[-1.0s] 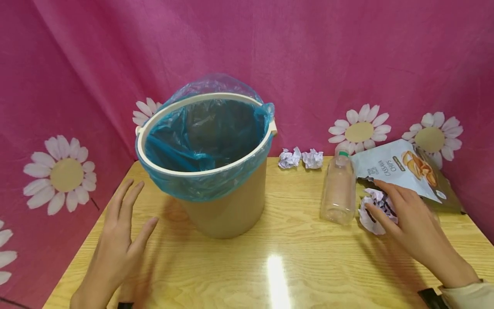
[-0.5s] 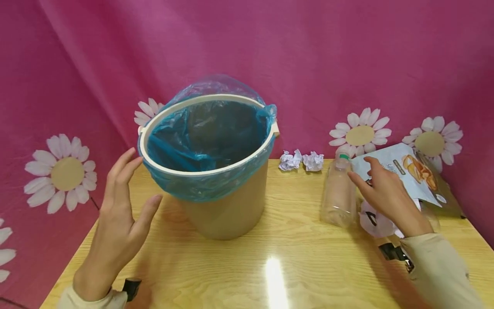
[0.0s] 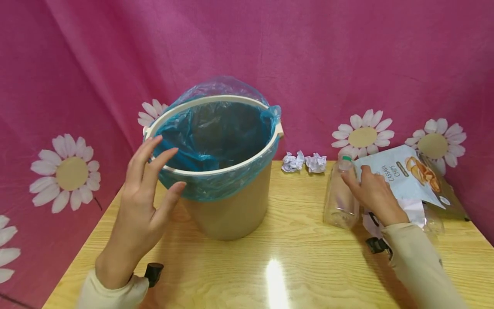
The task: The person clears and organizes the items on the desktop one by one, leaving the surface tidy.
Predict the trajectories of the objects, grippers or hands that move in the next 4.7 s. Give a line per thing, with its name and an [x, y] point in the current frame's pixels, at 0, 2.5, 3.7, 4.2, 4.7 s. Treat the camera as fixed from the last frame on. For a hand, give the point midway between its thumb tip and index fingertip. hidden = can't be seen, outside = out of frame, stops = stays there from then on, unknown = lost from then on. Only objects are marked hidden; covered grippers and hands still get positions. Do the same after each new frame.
beige trash bin with blue liner: [215, 167] hidden [215, 167] [233, 175] [226, 175]
clear water bottle with white cap: [341, 193] hidden [379, 107] hidden hidden

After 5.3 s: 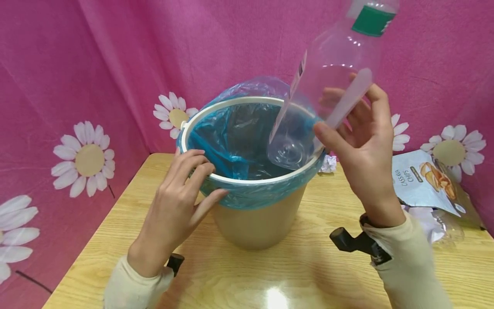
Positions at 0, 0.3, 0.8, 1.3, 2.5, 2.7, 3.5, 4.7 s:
clear water bottle with white cap: [328, 86] [302, 103] [236, 158] stops
light blue and brown cassava chips bag: [423, 183] [423, 183] [423, 183] [423, 183] [423, 183] [423, 183] [411, 176] [409, 171]
right hand: [332, 106] [321, 114] [335, 123] [354, 135] [432, 151] [433, 161] [414, 189] [424, 167]

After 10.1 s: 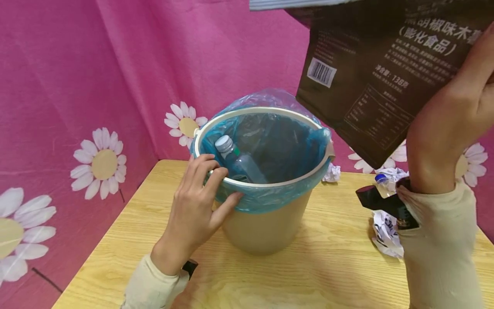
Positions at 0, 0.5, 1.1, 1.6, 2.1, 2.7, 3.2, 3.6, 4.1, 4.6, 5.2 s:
light blue and brown cassava chips bag: hidden [349, 56] [314, 65] [300, 112] [254, 160] stops

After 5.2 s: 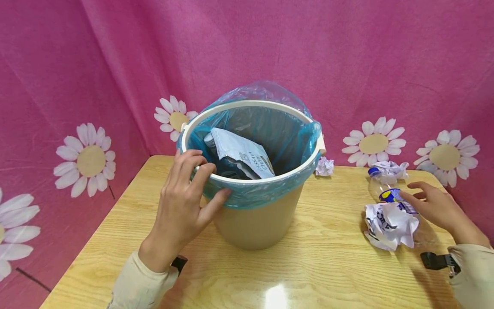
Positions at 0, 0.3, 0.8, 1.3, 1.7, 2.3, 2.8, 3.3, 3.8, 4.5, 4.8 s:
Pepsi bottle with blue cap: [396, 201] [396, 200] [398, 199] [403, 195] [405, 191] [407, 184] [408, 177] [409, 169] [414, 158] [441, 138] [452, 141]
right hand: [400, 188] [398, 196] [405, 199] [403, 192] [405, 191] [404, 183] [407, 177] [408, 167] [413, 159] [438, 145] [443, 144]

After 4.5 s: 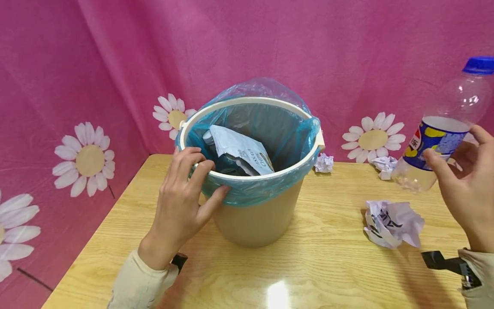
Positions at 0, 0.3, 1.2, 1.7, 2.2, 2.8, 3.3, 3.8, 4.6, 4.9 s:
Pepsi bottle with blue cap: [440, 133] [451, 136] [436, 140] [436, 142] [438, 136] [419, 113] [366, 101] [313, 111] [258, 136] [255, 140]
right hand: [438, 140] [443, 139] [439, 140] [442, 144] [456, 136] [437, 118] [384, 99] [319, 112] [263, 135] [257, 134]

